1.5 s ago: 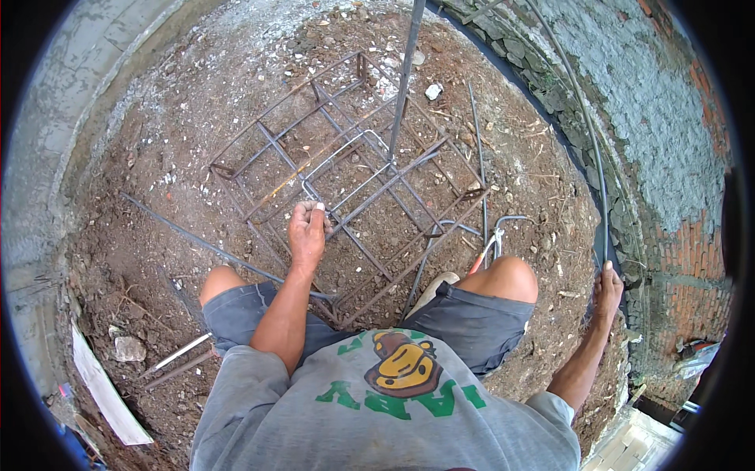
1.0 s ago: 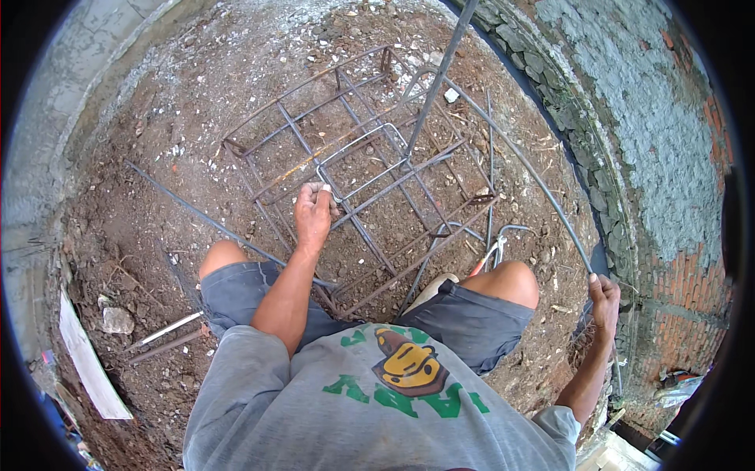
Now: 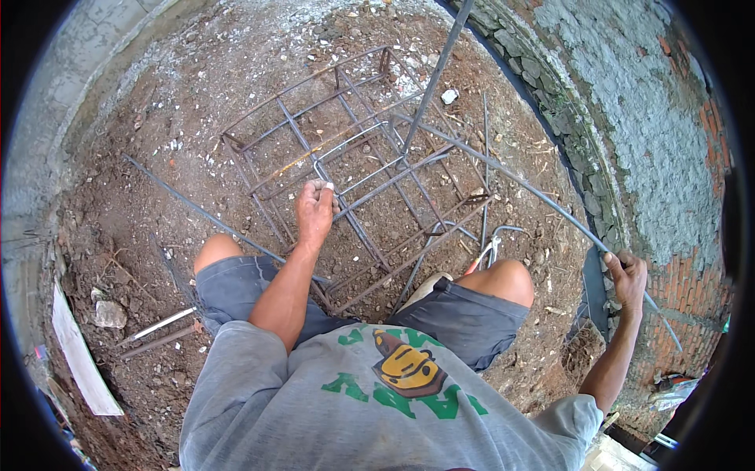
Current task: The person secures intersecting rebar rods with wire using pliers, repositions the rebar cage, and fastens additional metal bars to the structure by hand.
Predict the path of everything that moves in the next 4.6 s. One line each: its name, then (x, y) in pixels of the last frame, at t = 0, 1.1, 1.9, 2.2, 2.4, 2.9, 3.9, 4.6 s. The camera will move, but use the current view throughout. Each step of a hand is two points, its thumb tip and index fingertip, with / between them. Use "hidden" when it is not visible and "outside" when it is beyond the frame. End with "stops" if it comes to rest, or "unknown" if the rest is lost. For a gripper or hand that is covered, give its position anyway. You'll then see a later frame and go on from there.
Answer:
long blue-gray rebar with bent end: (531, 188) (490, 73) (434, 28) (418, 17) (446, 22) (451, 28) (399, 9) outside
long dark rebar with bent end: (444, 61) (444, 61) (444, 61) (443, 30) (446, 33) (435, 18) (387, 5) outside
left hand: (330, 185)/(330, 188) (335, 184)/(336, 187) (328, 186)/(328, 188) (308, 176)/(310, 175) (317, 154)/(317, 141) (398, 82)/(393, 70) (392, 77)/(401, 69) (410, 57)/(408, 55)
right hand: (607, 253)/(624, 272) (607, 66)/(623, 45) outside outside outside outside (417, 90)/(415, 89) (411, 24)/(422, 24)

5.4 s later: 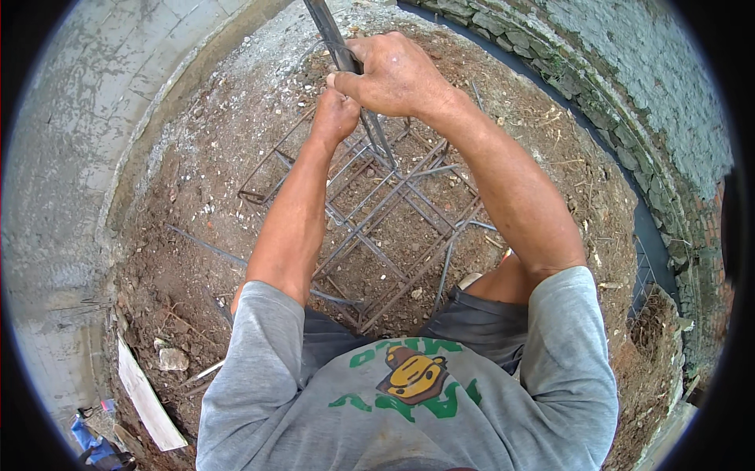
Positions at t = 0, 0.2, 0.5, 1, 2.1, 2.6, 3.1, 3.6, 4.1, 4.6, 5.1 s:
long blue-gray rebar with bent end: (334, 49) (336, 39) (339, 44) (291, 50) (254, 265) (224, 316) stops
long dark rebar with bent end: (342, 49) (351, 44) (357, 49) (349, 45) (363, 60) (365, 64) (282, 33) stops
short thin tie wire: hidden (364, 41) (341, 36) (363, 50) (368, 47) (367, 46) (450, 71) (453, 195) (452, 198) (458, 240) hidden
left hand: (360, 89)/(355, 77) (359, 97)/(353, 90) (359, 97)/(351, 85) (351, 113)/(347, 107) (316, 188)/(321, 178) (333, 195)/(333, 193) (373, 159)/(362, 145) (451, 187)/(447, 178) (412, 179)/(423, 190) (433, 179)/(441, 202) (670, 98)/(661, 163)
right hand: (336, 73)/(361, 78) (347, 69)/(374, 71) (348, 74)/(370, 62) (353, 76)/(369, 70) (351, 75)/(368, 65) (360, 80)/(369, 72) (434, 95)/(440, 102) (447, 202)/(463, 215) (468, 196)/(470, 201) (483, 258)/(468, 276) unknown

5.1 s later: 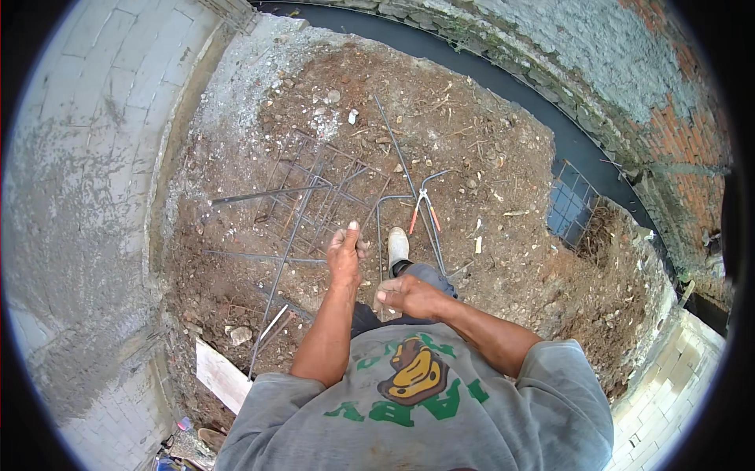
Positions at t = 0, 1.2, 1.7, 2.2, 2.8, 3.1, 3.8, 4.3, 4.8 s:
left hand: (350, 220)/(352, 233) (419, 318)/(434, 308) (502, 230)/(499, 237) (499, 224)/(499, 226) (509, 185)/(509, 190) (499, 203)/(500, 204) (507, 192)/(514, 196) (480, 185)/(486, 193) (429, 206)/(418, 203)
right hand: (379, 297)/(382, 307) (475, 271)/(472, 259) (518, 148)/(512, 141) (519, 134)/(517, 133) (474, 118)/(471, 117) (467, 126)/(466, 126) (507, 114)/(511, 115) (498, 126)/(503, 126) (389, 133)/(398, 139)

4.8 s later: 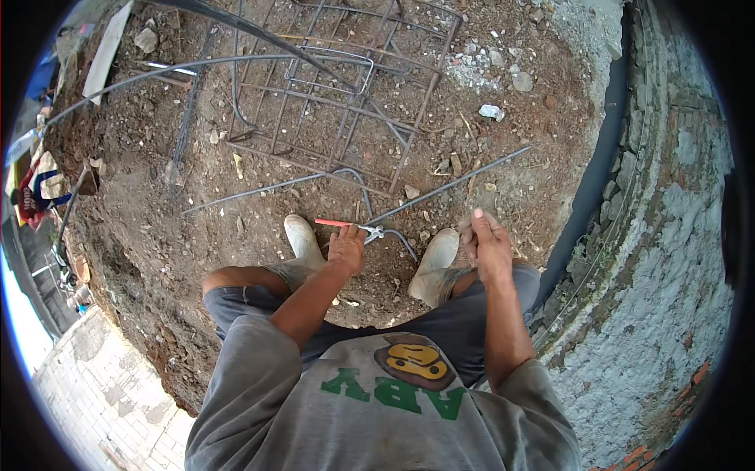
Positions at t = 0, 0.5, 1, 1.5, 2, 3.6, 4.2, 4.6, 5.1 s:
long dark rebar with bent end: (269, 38) (269, 38) (269, 38) (269, 38) (269, 38) (400, 7) (369, 11) (362, 18) outside
red-handled pliers: (360, 231) (360, 231) (419, 209) (440, 183) stops
short thin tie wire: hidden (432, 154) (489, 130) (468, 128) hidden hidden hidden hidden hidden
left hand: (359, 254)/(362, 235) (358, 232)/(358, 223) (412, 221)/(406, 212) (378, 129)/(378, 131) (392, 120)/(389, 121) (398, 117)/(394, 125) (394, 116)/(391, 122) (388, 123)/(390, 124) (392, 118)/(384, 120)
right hand: (472, 211)/(461, 226) (426, 159)/(416, 174) (496, 136)/(475, 145) (475, 130)/(468, 128) (428, 171)/(422, 165) (331, 50)/(351, 51) (352, 63)/(366, 51) (419, 101)/(417, 97) (397, 106)/(395, 99)

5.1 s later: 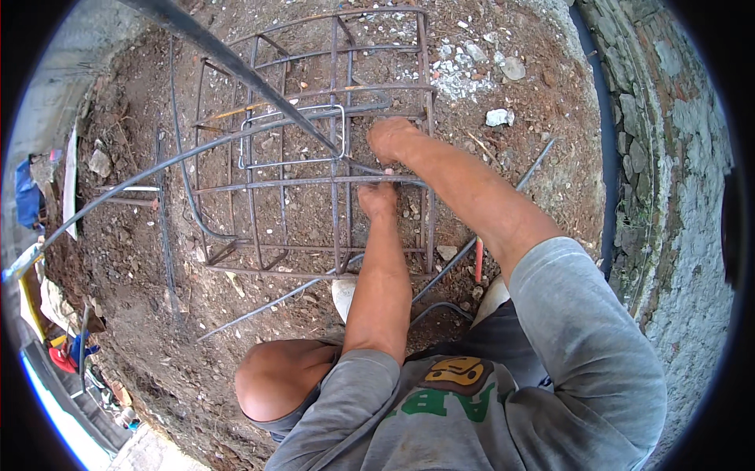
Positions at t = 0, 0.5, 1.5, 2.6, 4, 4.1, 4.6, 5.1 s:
long dark rebar with bent end: (230, 61) (211, 81) (252, 71) (282, 74) (258, 79) (256, 80) (256, 81) (277, 93)
red-handled pliers: (479, 257) (479, 257) (479, 257) (479, 257) (479, 257) (479, 257) (479, 257) (479, 241)
left hand: (388, 170)/(380, 176) (382, 177)/(368, 181) (387, 174)/(390, 177) (390, 172)/(394, 174) (400, 175)/(404, 183) (399, 174)/(404, 182) (402, 175)/(387, 180) (397, 180)/(393, 183)
right hand: (390, 155)/(384, 147) (384, 167)/(377, 161) (399, 177)/(399, 168) (409, 199)/(413, 181) (409, 213)/(402, 204) (407, 215)/(401, 205) (474, 227)/(501, 199) (460, 219)/(466, 214)

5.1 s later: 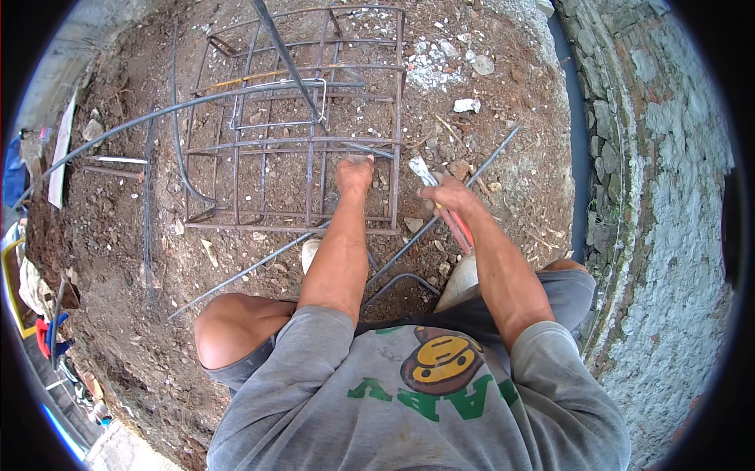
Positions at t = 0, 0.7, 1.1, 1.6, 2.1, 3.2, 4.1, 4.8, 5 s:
red-handled pliers: (441, 200) (401, 196) (398, 195) (392, 192) (390, 192) (385, 194) (383, 188) (381, 188) (379, 184)
left hand: (370, 159)/(367, 163) (368, 165)/(366, 161) (374, 161)/(372, 164) (392, 160)/(398, 165) (392, 158)/(391, 173) (401, 157)/(406, 165) (396, 151)/(402, 154) stops
right hand: (426, 191)/(432, 189) (396, 196)/(392, 194) (384, 193)/(387, 195) (388, 193)/(394, 208) (404, 210)/(406, 207) (416, 228)/(427, 211) (419, 217)/(423, 195) (415, 217)/(403, 212) (411, 221)/(414, 224)

